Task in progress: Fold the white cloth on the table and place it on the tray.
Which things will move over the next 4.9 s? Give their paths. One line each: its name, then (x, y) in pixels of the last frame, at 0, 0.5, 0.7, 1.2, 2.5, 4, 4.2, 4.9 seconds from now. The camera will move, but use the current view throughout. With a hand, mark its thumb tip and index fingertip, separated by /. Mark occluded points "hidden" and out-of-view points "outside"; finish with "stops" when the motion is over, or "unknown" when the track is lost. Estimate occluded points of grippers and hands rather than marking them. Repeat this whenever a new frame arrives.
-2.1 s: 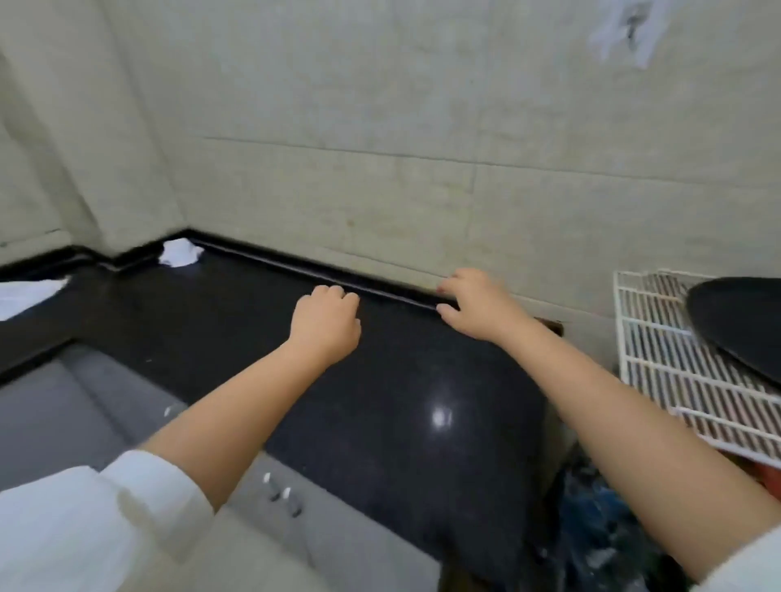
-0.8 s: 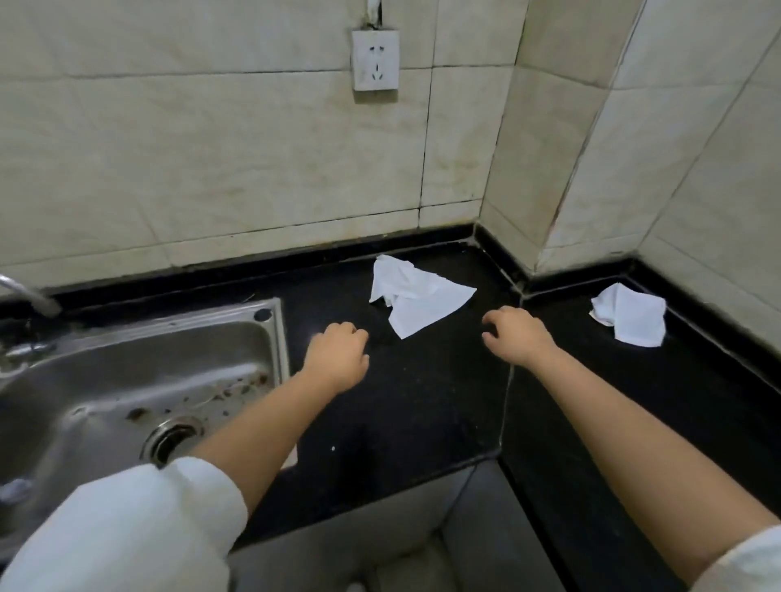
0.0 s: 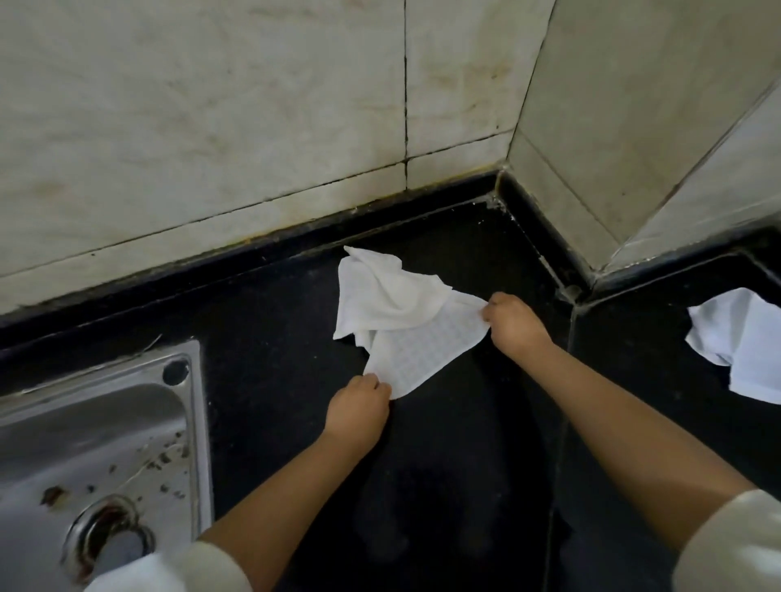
white cloth: (425, 344) (503, 431) (644, 590) outside outside outside outside outside
left hand: (380, 392)/(378, 393) (367, 418)/(353, 426) (513, 473)/(499, 506) outside outside outside outside outside
right hand: (499, 319)/(490, 316) (606, 400)/(598, 413) outside unknown

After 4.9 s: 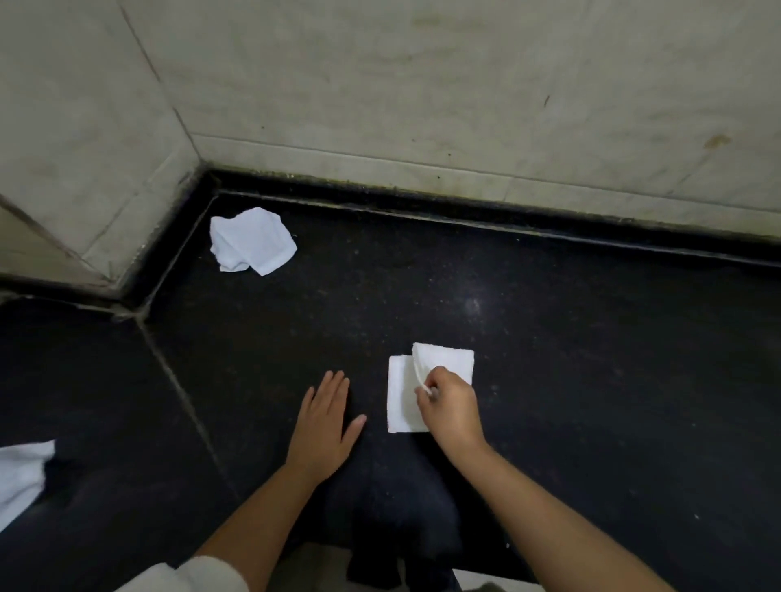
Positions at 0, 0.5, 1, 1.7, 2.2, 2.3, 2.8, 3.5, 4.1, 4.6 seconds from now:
white cloth: (427, 381) (426, 389) (423, 394) (430, 394) (428, 400) (428, 401) (450, 401) outside outside outside
left hand: (368, 416)/(344, 370) (319, 456)/(313, 455) (390, 361)/(386, 346) (405, 354)/(403, 334) (403, 355)/(393, 348) (404, 356)/(398, 343) (432, 358)/(434, 342) outside outside outside
right hand: (423, 385)/(429, 394) (394, 410)/(398, 407) (462, 482)/(453, 455) (462, 361)/(458, 346) (457, 353)/(459, 351) (455, 363)/(458, 357) (499, 374)/(489, 364) outside unknown

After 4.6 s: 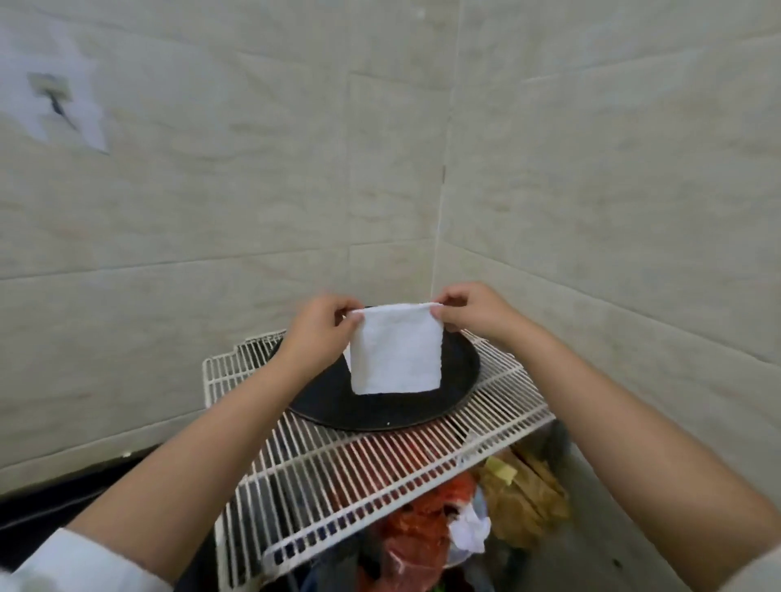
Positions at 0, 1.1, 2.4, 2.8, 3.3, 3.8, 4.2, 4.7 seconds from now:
white cloth: (395, 349) (373, 338) hidden hidden hidden hidden hidden hidden
left hand: (357, 308)/(364, 313) (340, 320)/(340, 321) unknown
right hand: (430, 313)/(430, 318) (392, 318)/(387, 319) unknown

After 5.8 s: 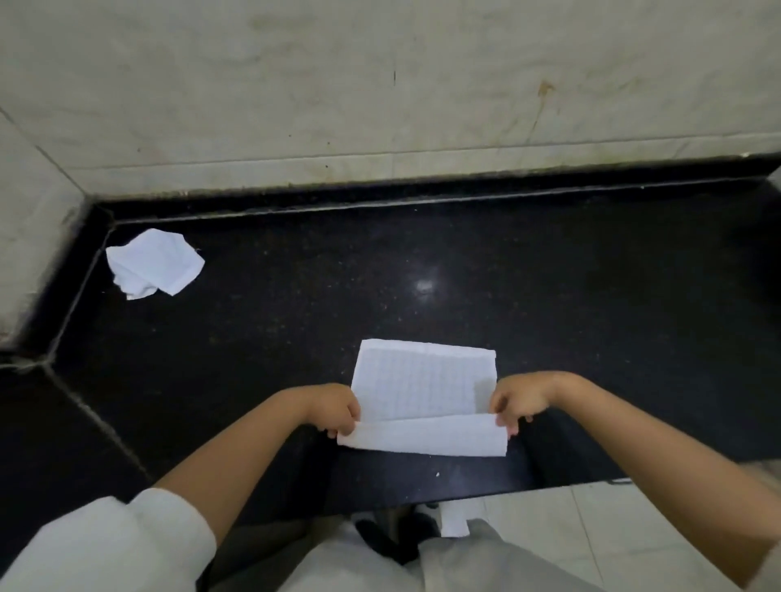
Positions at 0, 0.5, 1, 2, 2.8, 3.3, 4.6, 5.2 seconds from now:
white cloth: (425, 397) (429, 378) (428, 377) (416, 351) (390, 345) (376, 343) (661, 392) outside
left hand: (344, 426)/(345, 434) (369, 334)/(368, 337) (374, 346)/(372, 340) (360, 383)/(351, 395) (360, 343)/(346, 312) (295, 368)/(280, 338) (652, 370)/(642, 363) outside
right hand: (500, 421)/(496, 434) (499, 351)/(491, 350) (492, 352)/(490, 358) (488, 371)/(492, 365) (425, 328)/(435, 341) (349, 409)/(361, 393) (667, 415)/(658, 389) outside

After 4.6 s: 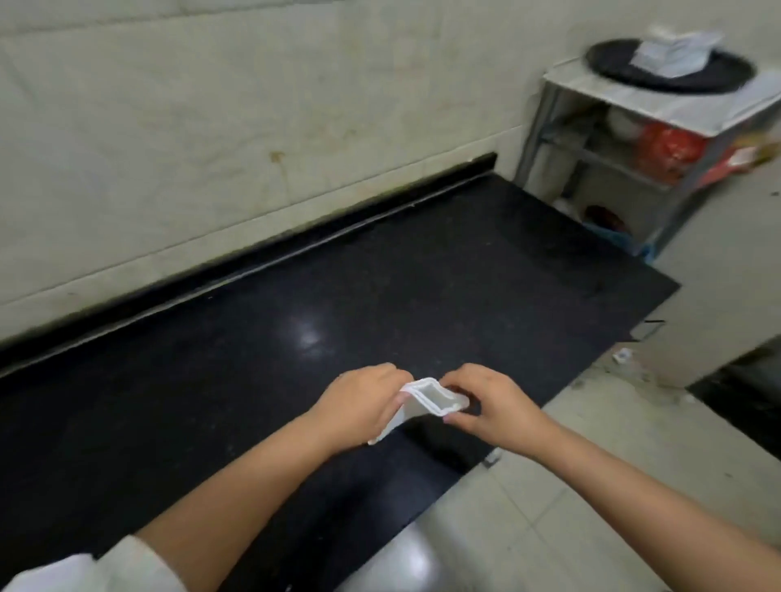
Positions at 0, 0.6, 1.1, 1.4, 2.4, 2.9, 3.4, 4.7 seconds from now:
white cloth: (421, 403) outside outside outside outside outside hidden hidden
left hand: (414, 383)/(415, 375) outside/(754, 199) outside outside (692, 40)/(675, 27) (710, 87)/(678, 81) outside outside
right hand: (437, 419)/(432, 394) outside outside outside (725, 23)/(706, 20) (728, 44)/(695, 30) (576, 433)/(489, 391) outside

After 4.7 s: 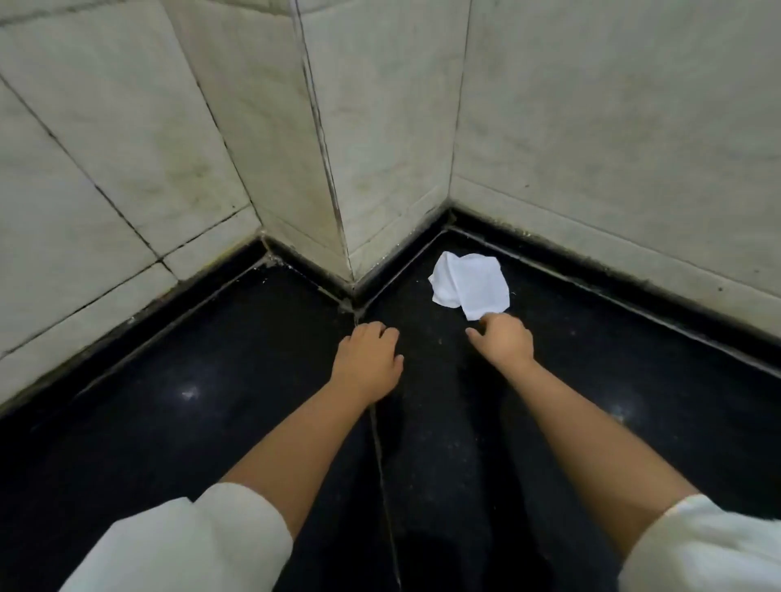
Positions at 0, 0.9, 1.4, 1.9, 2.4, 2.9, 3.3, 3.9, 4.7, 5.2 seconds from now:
white cloth: (471, 283) (471, 287) (545, 449) outside outside outside outside outside outside outside
left hand: (402, 349)/(395, 326) (439, 324)/(433, 277) (461, 480)/(457, 483) outside/(773, 467) outside (720, 571)/(701, 554) (706, 555)/(686, 546) outside/(780, 506) outside/(683, 548) outside/(688, 535)
right hand: (469, 328)/(482, 330) (491, 338)/(496, 343) (648, 543)/(650, 552) outside outside outside outside outside outside outside

